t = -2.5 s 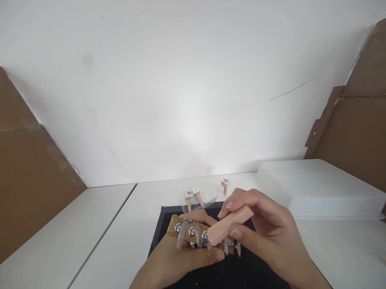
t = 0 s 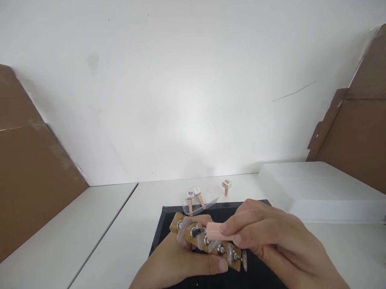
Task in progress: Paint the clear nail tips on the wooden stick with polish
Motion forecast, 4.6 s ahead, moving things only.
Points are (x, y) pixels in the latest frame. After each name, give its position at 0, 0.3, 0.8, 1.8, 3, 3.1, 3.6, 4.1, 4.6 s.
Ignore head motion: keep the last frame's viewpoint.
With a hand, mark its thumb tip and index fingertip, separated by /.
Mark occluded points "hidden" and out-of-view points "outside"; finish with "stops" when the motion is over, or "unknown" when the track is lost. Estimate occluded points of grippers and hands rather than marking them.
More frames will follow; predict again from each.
pink-handled polish brush: (222, 231) (229, 245) (227, 244) hidden (241, 227) (244, 222) (243, 223) (240, 230) (246, 220)
right hand: (245, 236)/(228, 252) (273, 276)/(234, 287) (273, 283)/outside unknown

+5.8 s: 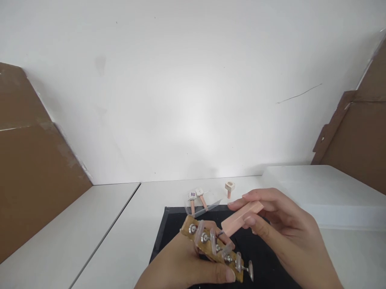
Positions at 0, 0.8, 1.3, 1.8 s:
pink-handled polish brush: (241, 218) (239, 218) (243, 226) (247, 218)
left hand: (238, 285)/(226, 254) (234, 281)/(226, 252) (231, 279)/(226, 249) outside/(224, 256)
right hand: (241, 210)/(242, 203) (244, 212)/(241, 204) (244, 217)/(242, 208) (250, 209)/(248, 204)

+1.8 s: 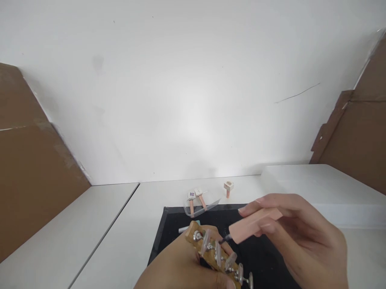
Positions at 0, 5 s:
pink-handled polish brush: (253, 224) (247, 208)
right hand: (257, 213)/(254, 208) (247, 197)/(249, 196)

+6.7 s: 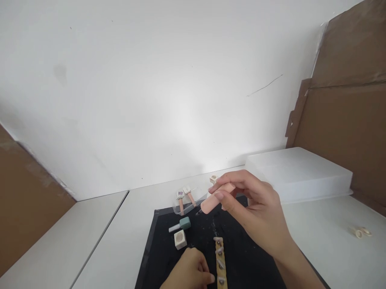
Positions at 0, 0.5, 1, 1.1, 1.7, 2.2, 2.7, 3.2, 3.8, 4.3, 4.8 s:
pink-handled polish brush: (217, 197) (217, 198) (216, 199) (213, 197) (194, 206) (190, 207) (189, 204) (187, 203) (181, 204) (185, 207) (189, 204)
white square polish bottle with purple flower label: (180, 239) (179, 240) (173, 228) (166, 216) (130, 189) (136, 189) (134, 189) (131, 190) (120, 196) (115, 196) (121, 192)
left hand: (213, 279)/(207, 280) (178, 253)/(185, 234) (177, 226)/(178, 217) (172, 213)/(172, 205) (142, 179)/(148, 178) (148, 180)/(154, 179) (147, 183)/(152, 180) (147, 186)/(149, 185) (154, 195)/(147, 196) (142, 196)/(139, 198) (129, 189)/(135, 190)
right hand: (214, 191)/(215, 190) (214, 190)/(213, 192) (213, 190)/(212, 191) (213, 189)/(210, 191) (196, 208)/(203, 216) (194, 208)/(194, 219) (192, 206)/(190, 216) (193, 205)/(189, 217) (186, 205)/(180, 224) (186, 210)/(188, 219) (188, 202)/(196, 210)

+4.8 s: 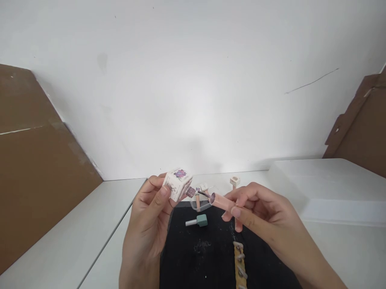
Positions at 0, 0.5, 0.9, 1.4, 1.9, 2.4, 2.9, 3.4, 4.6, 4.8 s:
pink-handled polish brush: (229, 206) (230, 207) (230, 205) (228, 210) (223, 218) (221, 223) (274, 222) (277, 224) (275, 211) (273, 211)
white square polish bottle with purple flower label: (178, 184) (182, 185) (183, 186) (187, 188) (193, 197) (194, 203) (178, 191) (213, 223) (202, 247) (200, 249)
left hand: (169, 180)/(170, 181) (174, 179)/(174, 182) (174, 179)/(174, 182) (179, 181)/(175, 189) (187, 192)/(183, 202) (188, 201)/(181, 201) (191, 198)/(184, 198) (222, 230)/(217, 226) (200, 265)/(212, 245) (198, 267)/(211, 244)
right hand: (228, 203)/(237, 214) (231, 212)/(235, 221) (235, 208)/(238, 222) (244, 217)/(234, 242) (214, 256)/(222, 266) (234, 228)/(233, 268) (272, 230)/(304, 265) (278, 227)/(310, 262) (276, 218)/(303, 248) (275, 218)/(304, 252)

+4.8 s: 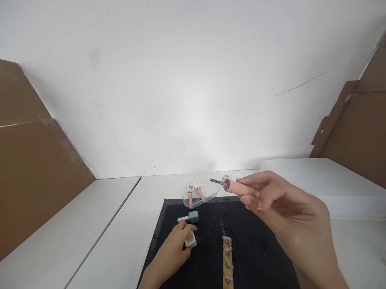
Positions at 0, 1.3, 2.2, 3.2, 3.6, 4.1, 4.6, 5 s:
wooden stick with clear nail tips: (228, 265) (222, 268) (206, 287) (171, 184) (168, 174) (177, 186) (175, 184) (172, 185)
pink-handled polish brush: (241, 189) (239, 187) (240, 187) (244, 170) (221, 176) (218, 179) (221, 177) (222, 176)
left hand: (185, 252)/(198, 232) (220, 255)/(220, 224) outside/(214, 273) (178, 168)/(184, 166) (182, 174)/(188, 171) (186, 180)/(194, 179) (186, 181)/(193, 181) (182, 178)/(192, 178)
right hand: (243, 195)/(259, 217) (243, 194)/(258, 217) (241, 193)/(256, 215) (243, 169)/(246, 162) (218, 171)/(221, 172) (214, 175)/(217, 177) (216, 175)/(220, 176) (217, 174)/(221, 174)

